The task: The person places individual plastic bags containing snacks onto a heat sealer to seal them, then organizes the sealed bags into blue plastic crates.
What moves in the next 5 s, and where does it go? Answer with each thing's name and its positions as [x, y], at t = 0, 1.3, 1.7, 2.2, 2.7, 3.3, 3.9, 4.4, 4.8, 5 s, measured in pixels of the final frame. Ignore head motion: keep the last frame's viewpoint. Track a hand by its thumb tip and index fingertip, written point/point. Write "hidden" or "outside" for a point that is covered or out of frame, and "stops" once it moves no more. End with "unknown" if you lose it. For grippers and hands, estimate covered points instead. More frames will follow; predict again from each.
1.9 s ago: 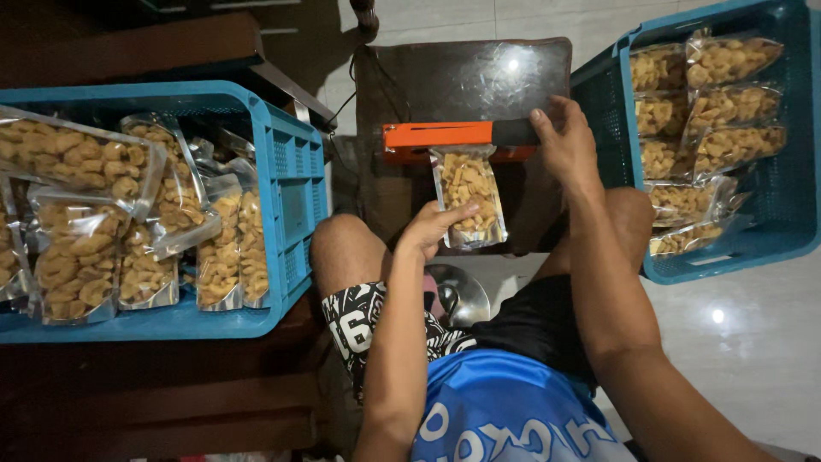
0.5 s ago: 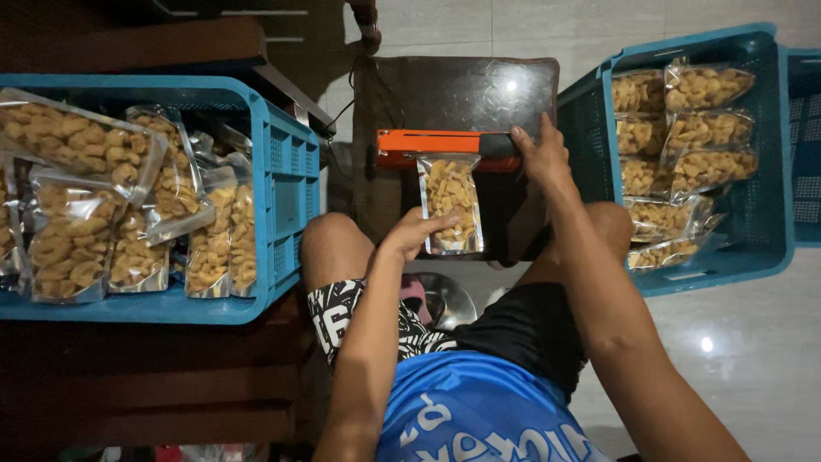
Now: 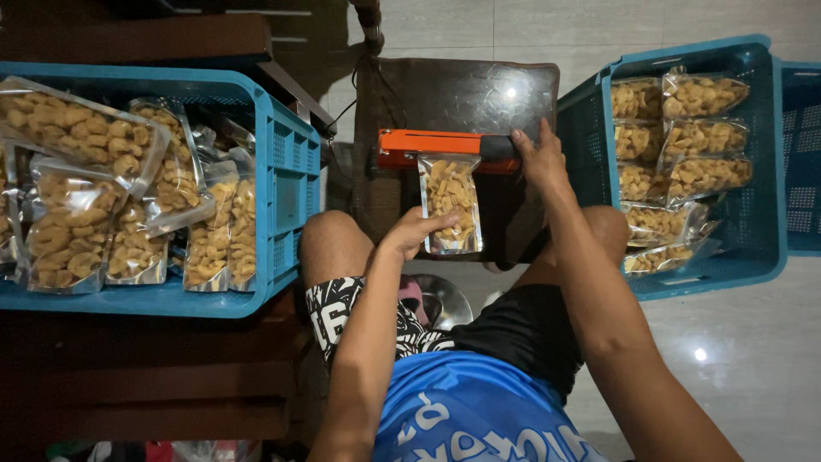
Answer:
clear snack pouch: [450, 203] [460, 246] [467, 270] [647, 191] [716, 220] [692, 220] stops
clear snack pouch: [172, 169] [172, 169] [172, 169] [172, 169] [172, 169] [172, 169] [172, 169] [155, 161] [120, 177] [135, 174]
left hand: [454, 217]/[458, 214] [458, 273]/[464, 264] [442, 295]/[450, 275] [454, 189]/[455, 201] [414, 164]/[423, 180] [288, 180]/[312, 189] [124, 268]/[142, 256] [115, 273]/[132, 243] [115, 266]/[124, 241] [169, 237]/[166, 224]
right hand: [515, 132]/[546, 119] [491, 197]/[487, 188] [510, 247]/[496, 245] [663, 253]/[655, 251] [678, 236]/[677, 224] [655, 206]/[649, 200] [176, 240]/[159, 211] [165, 230]/[132, 200] [147, 218]/[122, 203] [162, 211]/[137, 197]

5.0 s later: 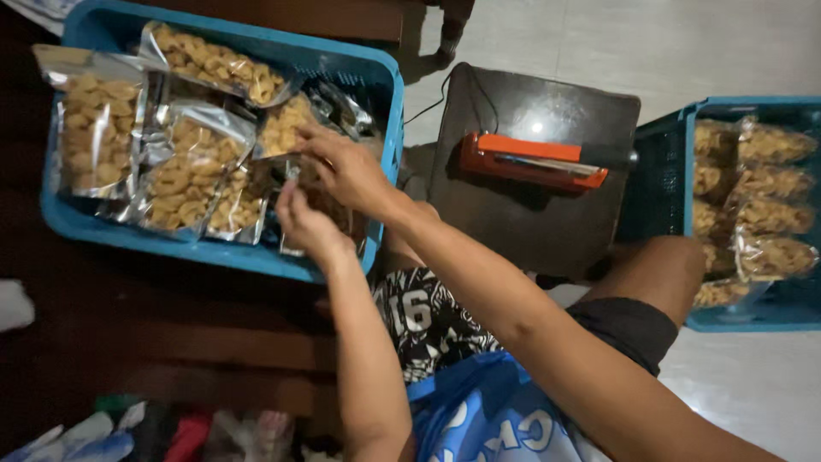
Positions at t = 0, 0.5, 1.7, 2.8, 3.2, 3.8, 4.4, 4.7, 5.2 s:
clear snack pouch: [285, 126] [306, 140] [532, 189] [520, 195] [510, 186] [504, 189] stops
orange heat sealer: [539, 158] [539, 158] [539, 158] [522, 130] [520, 127] [514, 131] stops
left hand: [295, 192]/[288, 180] [363, 215]/[358, 211] [433, 166]/[466, 163] [533, 208]/[528, 209] [525, 190]/[517, 200] stops
right hand: [313, 162]/[297, 145] [332, 171]/[330, 160] [654, 158]/[635, 172] [617, 111]/[631, 95] [613, 112]/[631, 96] [604, 118]/[627, 103] [594, 122]/[629, 112] [594, 122]/[629, 109] [597, 125]/[630, 118]

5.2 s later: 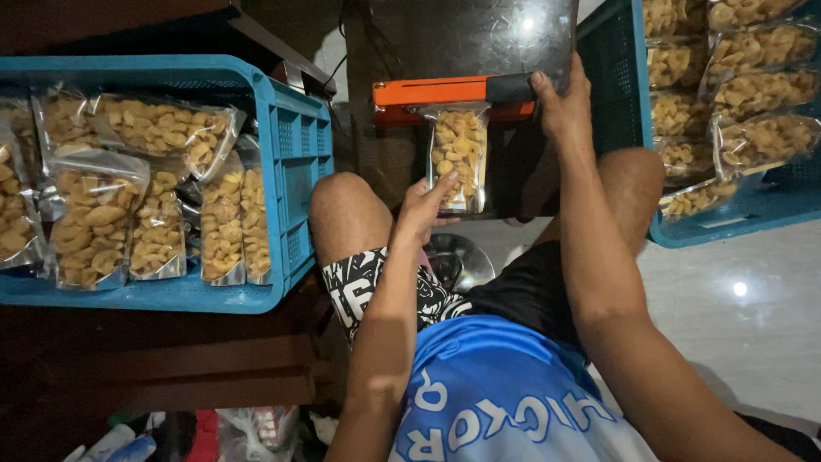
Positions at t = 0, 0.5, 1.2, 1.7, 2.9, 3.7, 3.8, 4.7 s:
clear snack pouch: [458, 158] [458, 161] [462, 201] [472, 216] [771, 192] stops
clear snack pouch: [166, 131] [166, 131] [166, 131] [166, 131] [166, 131] [166, 131] [166, 131] [154, 173]
left hand: [453, 173]/[455, 180] [453, 183]/[455, 196] [461, 254]/[464, 237] [449, 244]/[458, 228] [495, 125]/[497, 130] [192, 234]/[207, 235] [187, 235]/[204, 232] [176, 241]/[182, 220]
right hand: [532, 79]/[576, 57] [535, 82]/[591, 49] [508, 157]/[505, 149] [549, 209]/[539, 210] [757, 215]/[748, 191] [336, 187]/[319, 166] [248, 196]/[246, 168] [192, 148]/[176, 126]

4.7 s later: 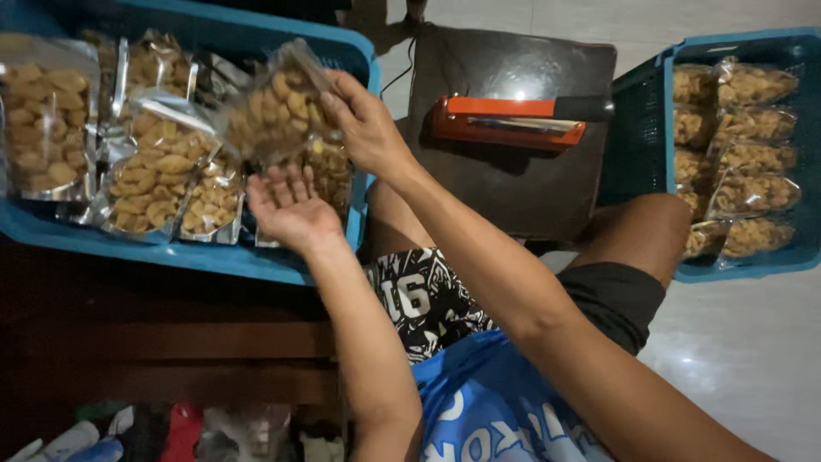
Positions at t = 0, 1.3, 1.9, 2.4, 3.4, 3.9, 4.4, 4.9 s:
clear snack pouch: [280, 109] [524, 160] [522, 151] [524, 151] [522, 148] [521, 157] [524, 171] [535, 192]
orange heat sealer: [516, 119] [511, 110] [509, 108] [506, 111] [502, 110] [500, 117] [511, 118] [519, 113]
left hand: [250, 190]/[253, 174] [520, 179]/[514, 174] [522, 167]/[511, 163] [525, 166]/[512, 162] [522, 166]/[509, 164] [521, 172]/[510, 166] [522, 187]/[510, 179] [539, 209]/[530, 204]
right hand: [322, 94]/[311, 72] [614, 90]/[644, 70] [603, 88]/[627, 72] [595, 95]/[626, 84] [587, 97]/[619, 92] [584, 108]/[617, 100] [599, 109]/[644, 100] [564, 149]/[547, 152]

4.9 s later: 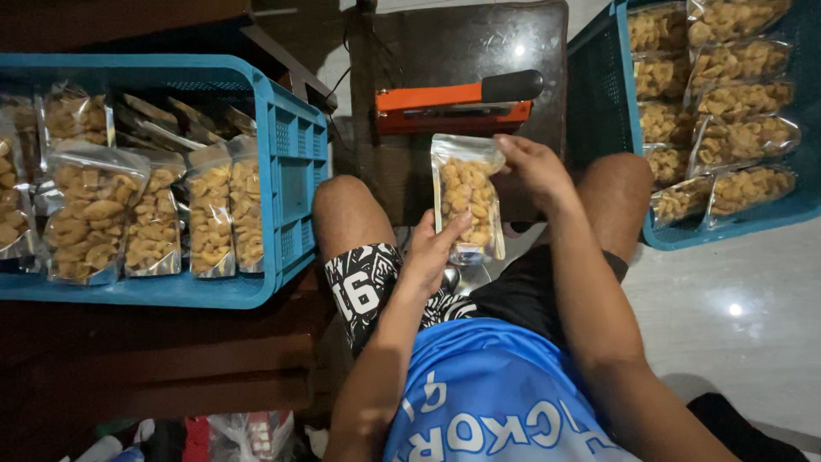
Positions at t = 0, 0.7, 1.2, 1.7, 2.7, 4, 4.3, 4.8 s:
clear snack pouch: [467, 196] [459, 208] [556, 149] [724, 33] [693, 17] stops
clear snack pouch: [210, 212] [210, 212] [210, 212] [210, 212] [211, 204] [304, 180] [358, 191] [466, 177]
left hand: [467, 216]/[466, 208] [467, 226]/[453, 217] [536, 195]/[525, 160] [448, 116]/[454, 137] [239, 210]/[199, 210] [324, 216]/[276, 194] [361, 213]/[355, 183] [462, 177]/[467, 175]
right hand: [506, 140]/[492, 143] [477, 169]/[466, 152] [541, 183]/[523, 182] [726, 27]/[704, 29] [474, 151]/[462, 128] [307, 189]/[313, 148] [383, 161]/[380, 123] [531, 76]/[562, 48]

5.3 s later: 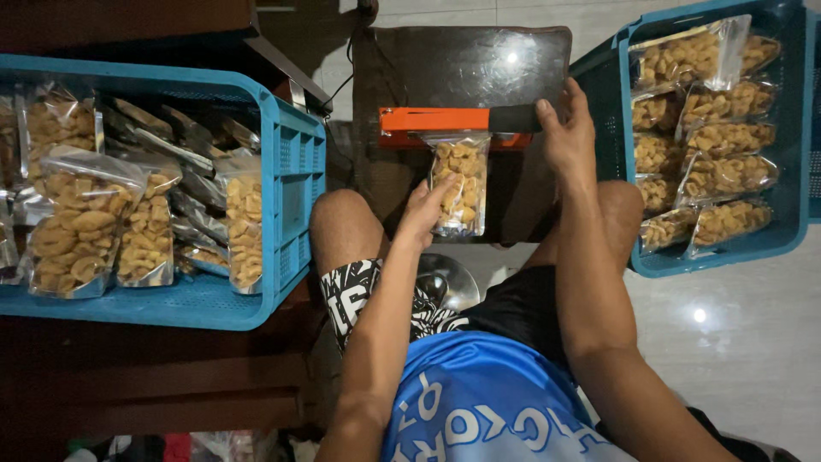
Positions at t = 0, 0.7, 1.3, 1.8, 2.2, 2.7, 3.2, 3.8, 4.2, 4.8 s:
clear snack pouch: [458, 184] [456, 180] [453, 180] [455, 180] [453, 183] [468, 227] [473, 234] [598, 174] [735, 134] [743, 119]
left hand: [453, 177]/[457, 174] [451, 175]/[451, 171] [450, 173]/[451, 173] [450, 174]/[450, 172] [450, 176]/[450, 173] [466, 225]/[471, 220] [472, 238]/[468, 231] [554, 193]/[545, 171] [572, 193]/[564, 204] [556, 168]/[555, 175]
right hand: [542, 104]/[569, 80] [537, 110]/[565, 90] [531, 105]/[566, 91] [536, 105]/[568, 92] [533, 108]/[569, 93] [548, 129]/[576, 109] [508, 180]/[500, 168] [595, 192]/[580, 172] [723, 139]/[723, 134] [738, 151]/[748, 151]

